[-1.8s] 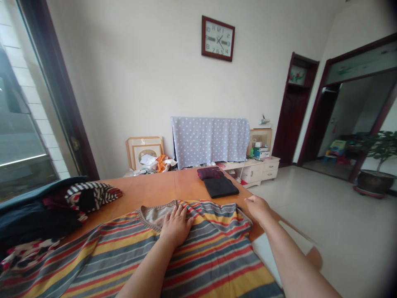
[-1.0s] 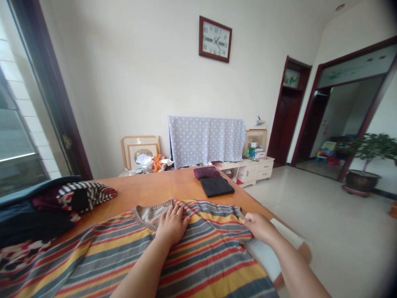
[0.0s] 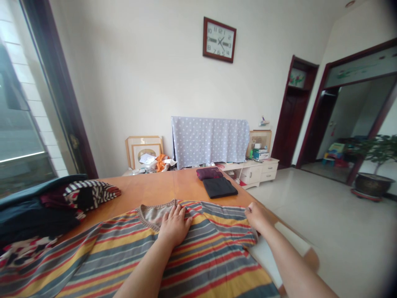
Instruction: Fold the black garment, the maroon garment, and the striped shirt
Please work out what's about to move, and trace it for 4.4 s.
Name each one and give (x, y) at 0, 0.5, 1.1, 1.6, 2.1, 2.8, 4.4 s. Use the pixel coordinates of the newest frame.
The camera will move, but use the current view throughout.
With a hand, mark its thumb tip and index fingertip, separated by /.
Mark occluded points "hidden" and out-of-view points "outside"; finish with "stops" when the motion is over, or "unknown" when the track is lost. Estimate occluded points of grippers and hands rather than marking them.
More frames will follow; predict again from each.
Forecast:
multicolored striped shirt: (166, 267) (164, 267) (151, 270) (150, 277) (148, 287) (153, 282) outside
left hand: (191, 217)/(186, 209) (191, 218)/(185, 209) (192, 219)/(186, 209) (190, 220)/(186, 209) (162, 214)/(162, 209) (114, 237)/(107, 228) outside
right hand: (248, 211)/(250, 213) (213, 200)/(210, 201) (195, 206)/(194, 203) (192, 209)/(190, 207) (191, 210)/(189, 208) (192, 210)/(190, 208) (138, 268)/(135, 260)

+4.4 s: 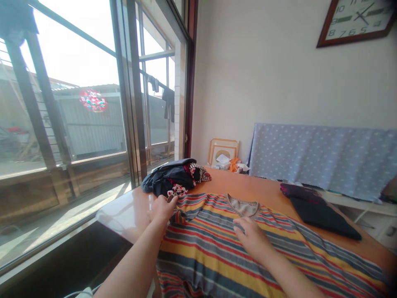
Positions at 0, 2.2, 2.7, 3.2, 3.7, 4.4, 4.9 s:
multicolored striped shirt: (223, 258) (222, 258) (222, 253) (232, 255) (235, 257) (238, 262) (247, 264)
right hand: (238, 229)/(233, 223) (228, 238)/(225, 232) (228, 236)/(224, 231) (229, 236)/(225, 230) (229, 236)/(225, 230) (230, 236)/(226, 228) (284, 233)/(277, 228)

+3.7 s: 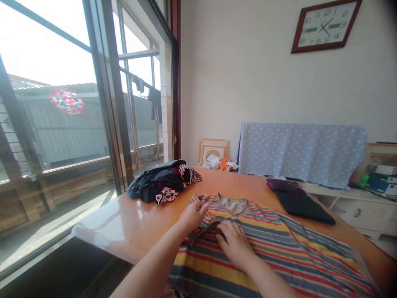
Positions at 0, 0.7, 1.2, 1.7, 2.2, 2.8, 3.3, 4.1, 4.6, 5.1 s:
multicolored striped shirt: (226, 257) (229, 261) (238, 262) (240, 257) (242, 254) (244, 257) (236, 256) (235, 257) (233, 245) (233, 241)
left hand: (208, 205)/(203, 212) (213, 226)/(209, 215) (218, 224)/(215, 215) (226, 225)/(218, 212) (224, 226)/(217, 212) (226, 225)/(218, 212) (226, 225)/(219, 212) (221, 215)/(216, 205) (198, 202)/(202, 191) (198, 206)/(202, 191)
right hand: (219, 237)/(216, 231) (221, 236)/(217, 229) (270, 227)/(264, 223) (353, 242)/(365, 244) (348, 240)/(349, 246) (307, 214)/(307, 218) unknown

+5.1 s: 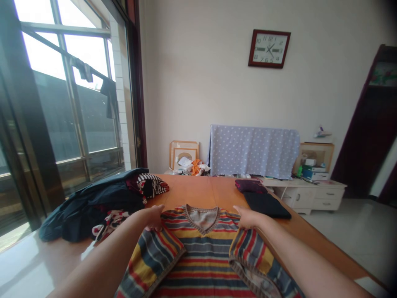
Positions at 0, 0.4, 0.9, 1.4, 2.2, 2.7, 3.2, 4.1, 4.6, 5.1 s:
multicolored striped shirt: (203, 269) (204, 273) (201, 247) (201, 245) (200, 242) (201, 242) (202, 242) (198, 261) (198, 261) (198, 256)
left hand: (159, 232)/(166, 208) (164, 222)/(166, 219) (167, 192)/(168, 190) (170, 192)/(171, 189) (181, 190)/(178, 191) (181, 190)/(180, 186) (189, 193)/(188, 190) (127, 226)/(131, 226) outside outside
right hand: (240, 228)/(232, 210) (239, 222)/(236, 219) (232, 193)/(230, 191) (227, 193)/(226, 191) (212, 192)/(214, 192) (215, 188)/(215, 185) (222, 188)/(222, 187) (218, 224)/(216, 224) (243, 291)/(236, 280) outside

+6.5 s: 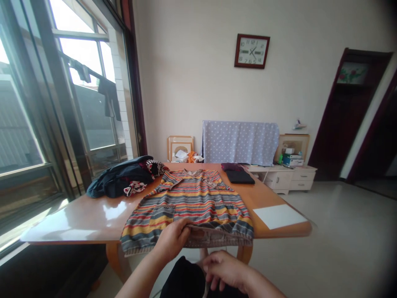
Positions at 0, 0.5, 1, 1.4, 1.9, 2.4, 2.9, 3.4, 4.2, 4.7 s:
left hand: (188, 229)/(194, 229) (196, 225)/(197, 222) (195, 230)/(194, 216) (189, 225)/(187, 212) (162, 210)/(164, 207) (128, 220)/(125, 224) (120, 218)/(118, 222) (140, 211)/(139, 212) (166, 212)/(163, 213) (166, 193)/(164, 196)
right hand: (204, 268)/(203, 271) (207, 250)/(204, 259) (207, 276)/(206, 282) (229, 220)/(228, 211) (233, 219)/(233, 211) (233, 214)/(232, 207) (231, 215)/(232, 208) (240, 204)/(239, 200) (243, 207)/(240, 207) (236, 193)/(234, 194)

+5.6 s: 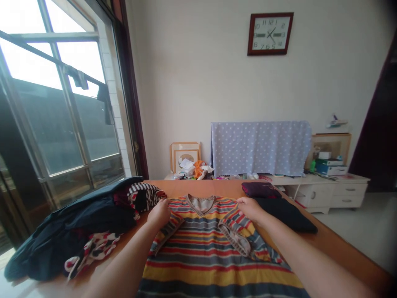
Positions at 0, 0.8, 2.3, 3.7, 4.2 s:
multicolored striped shirt: (203, 257) (203, 258) outside outside (210, 286)
right hand: (239, 207)/(236, 203) (230, 203)/(228, 200) unknown

